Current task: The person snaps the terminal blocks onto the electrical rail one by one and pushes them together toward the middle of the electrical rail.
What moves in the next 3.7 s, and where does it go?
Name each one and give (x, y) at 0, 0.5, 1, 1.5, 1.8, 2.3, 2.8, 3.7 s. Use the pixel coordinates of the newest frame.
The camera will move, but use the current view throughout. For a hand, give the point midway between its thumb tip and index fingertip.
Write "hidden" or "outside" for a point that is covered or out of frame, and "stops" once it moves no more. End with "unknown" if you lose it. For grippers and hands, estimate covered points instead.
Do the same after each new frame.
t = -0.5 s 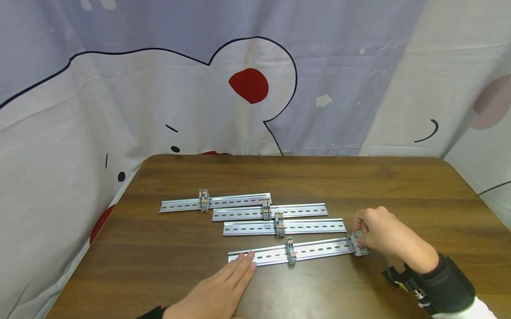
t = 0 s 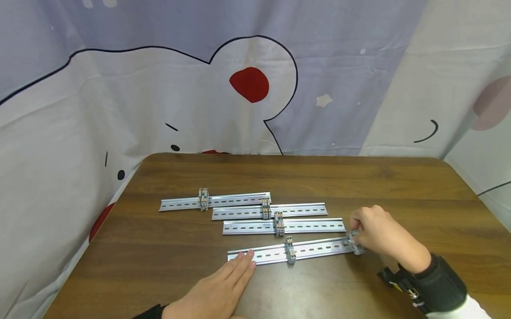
small gray terminal block: (354, 243) (354, 242) (354, 241) (349, 242) (338, 244) (323, 245) (303, 249) (294, 249)
right hand: (350, 234) (346, 233) (351, 235) (346, 236) (336, 237) (320, 238) (301, 241) (293, 244)

